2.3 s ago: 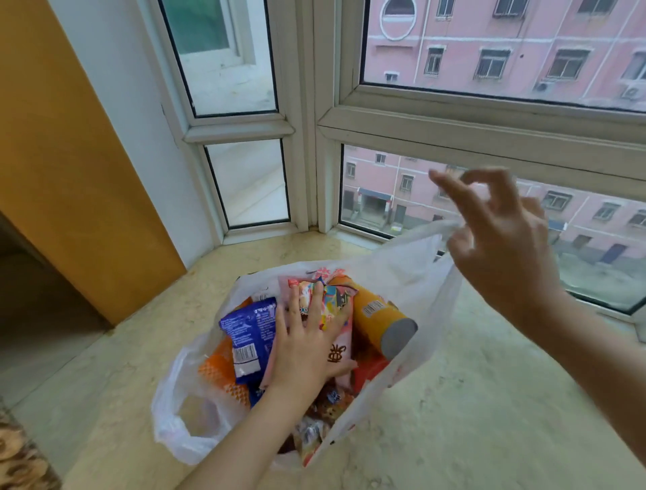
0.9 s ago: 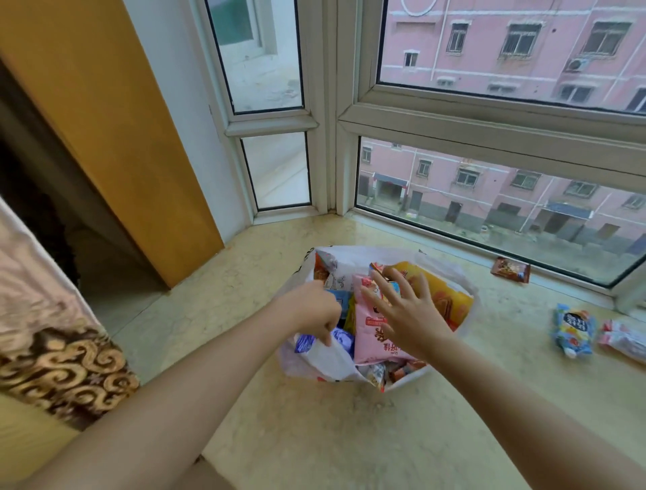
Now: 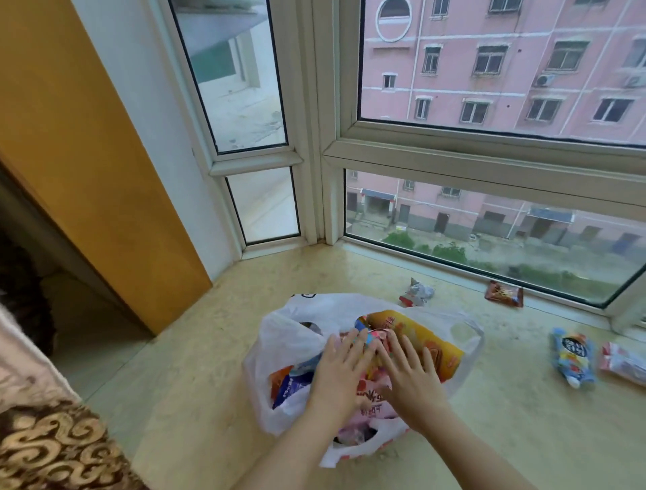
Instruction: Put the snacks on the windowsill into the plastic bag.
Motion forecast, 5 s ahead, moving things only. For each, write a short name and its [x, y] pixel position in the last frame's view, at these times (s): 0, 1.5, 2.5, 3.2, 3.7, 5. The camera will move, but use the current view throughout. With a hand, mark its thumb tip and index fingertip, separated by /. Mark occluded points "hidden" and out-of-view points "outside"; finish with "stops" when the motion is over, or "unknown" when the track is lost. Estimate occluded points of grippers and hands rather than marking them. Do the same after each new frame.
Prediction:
blue spouted drink pouch: [572, 357] [572, 357] [557, 364] [528, 377] [498, 411] hidden
silver snack packet with red edge: [624, 364] [624, 364] [624, 364] [557, 382] [530, 421] hidden
left hand: [375, 393]/[375, 334] [537, 410]/[537, 365] [577, 363]/[559, 347] [544, 377]/[533, 352] [521, 412]/[507, 377] [390, 323]/[390, 305]
right hand: [374, 395]/[382, 341] [558, 391]/[558, 386] [595, 389]/[588, 355] [582, 414]/[561, 377] [551, 443]/[535, 404] [393, 365]/[394, 337]

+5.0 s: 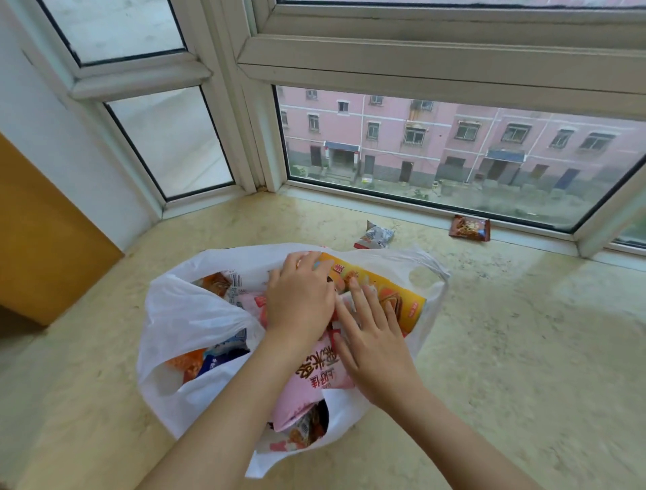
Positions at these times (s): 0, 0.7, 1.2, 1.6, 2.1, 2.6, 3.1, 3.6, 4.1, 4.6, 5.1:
silver snack packet with red edge: [374, 236] [374, 236] [374, 236] [374, 236] [378, 231] [402, 249] [441, 322] [447, 368] [451, 379] [449, 370] [357, 319]
brown cookie packet: [470, 228] [470, 228] [470, 228] [470, 228] [471, 227] [467, 242] [474, 327] [491, 394] [493, 396] [495, 402] [425, 339]
left hand: [331, 276]/[330, 253] [458, 349]/[451, 350] [457, 287]/[438, 251] [421, 259]/[399, 228] [401, 241]/[383, 220] [403, 276]/[406, 256] [449, 317]/[442, 291] [452, 378]/[425, 341] [458, 374]/[422, 328] [458, 377]/[443, 334] [369, 322]/[342, 270]
right hand: [337, 330]/[338, 294] [467, 356]/[462, 326] [487, 309]/[489, 286] [472, 278]/[479, 257] [455, 244]/[463, 219] [453, 261]/[462, 242] [470, 359]/[463, 336] [486, 421]/[494, 386] [483, 406]/[501, 370] [495, 407]/[505, 379] [422, 344]/[429, 315]

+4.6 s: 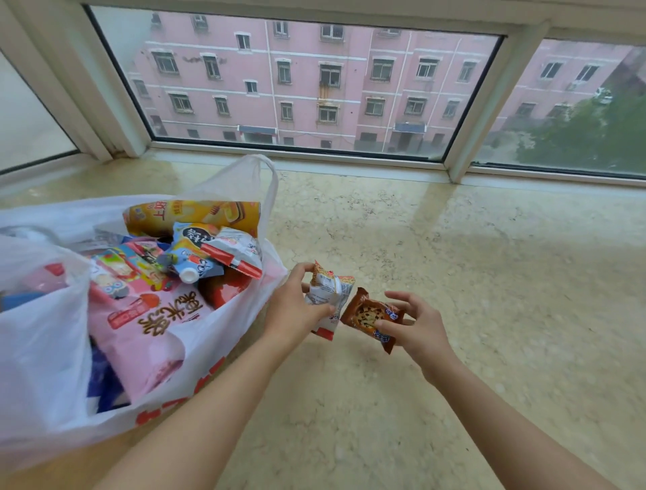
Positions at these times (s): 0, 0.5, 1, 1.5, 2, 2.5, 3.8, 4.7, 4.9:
silver snack packet with red edge: [328, 300] [182, 253] [82, 278] [95, 293] [90, 260] stops
brown cookie packet: [372, 319] [252, 252] [123, 265] [128, 278] [142, 279] [156, 279] stops
left hand: [337, 305]/[319, 265] [186, 249]/[150, 195] [66, 256]/[59, 241] [76, 282]/[85, 224] [154, 274]/[155, 218] [205, 476]/[196, 396] outside outside outside
right hand: [376, 325]/[383, 296] [261, 264]/[268, 230] [128, 270]/[149, 244] [130, 280]/[167, 272] [176, 286]/[197, 249] [234, 478]/[242, 406] outside outside outside

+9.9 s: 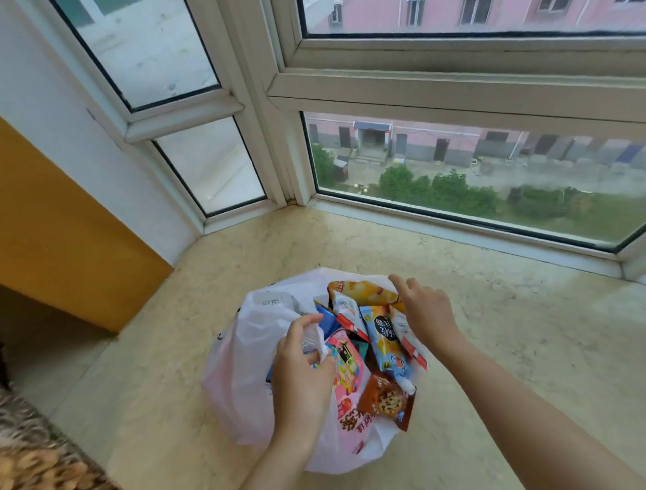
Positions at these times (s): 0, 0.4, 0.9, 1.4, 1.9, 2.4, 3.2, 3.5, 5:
white plastic shopping bag: [308, 369] [305, 360] [306, 348] [331, 379] [316, 352] [337, 373] [346, 377] stops
blue spouted drink pouch: [386, 341] [372, 368] [352, 385] [361, 433] [362, 422] [364, 410] [376, 435] stops
silver snack packet with red edge: [409, 336] [384, 355] [369, 360] [380, 415] [356, 408] [378, 434] outside stops
brown cookie packet: [387, 401] [461, 463] [461, 463] [461, 463] [461, 463] [461, 463] [461, 463] [461, 463] outside
left hand: [334, 354]/[327, 316] [278, 345]/[257, 290] [178, 249]/[146, 185] [246, 342]/[233, 249] [217, 269]/[183, 158] [279, 327]/[282, 247] outside/[421, 428] outside/[443, 441] [405, 486]/[418, 444]
right hand: [428, 317]/[402, 285] [397, 274]/[366, 255] [398, 198]/[363, 187] [402, 328]/[390, 257] [398, 272]/[405, 183] [417, 330]/[414, 273] outside/[536, 480] outside/[494, 482] outside

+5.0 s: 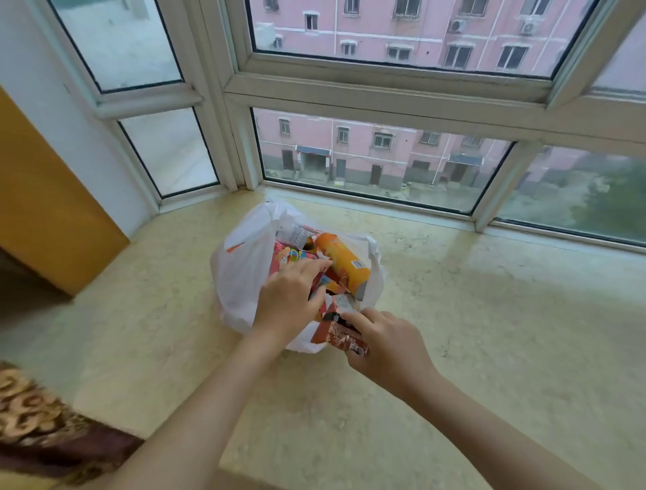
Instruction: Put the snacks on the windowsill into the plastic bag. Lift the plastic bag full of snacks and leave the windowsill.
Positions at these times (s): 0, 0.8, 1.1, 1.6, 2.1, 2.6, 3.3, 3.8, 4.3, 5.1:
white plastic shopping bag: [293, 275] [293, 275] [293, 275] [288, 276] [284, 250] [297, 305] [274, 299] [241, 297] [186, 363] outside
brown cookie packet: [341, 334] [303, 276] [308, 294] [312, 289] [302, 256] [313, 304] [292, 296] hidden hidden hidden
left hand: [322, 286]/[329, 262] [279, 256]/[297, 222] [271, 263]/[295, 221] [254, 229]/[255, 236] [223, 139]/[234, 148] [280, 218]/[278, 234] [224, 207]/[222, 195] [85, 175]/[85, 152] outside unknown
right hand: [354, 356]/[344, 319] [311, 283]/[318, 265] [335, 271]/[326, 242] [352, 256]/[360, 252] [336, 158]/[345, 133] [322, 205]/[318, 191] [296, 202]/[293, 182] [237, 186]/[222, 163] [147, 213]/[113, 193] unknown

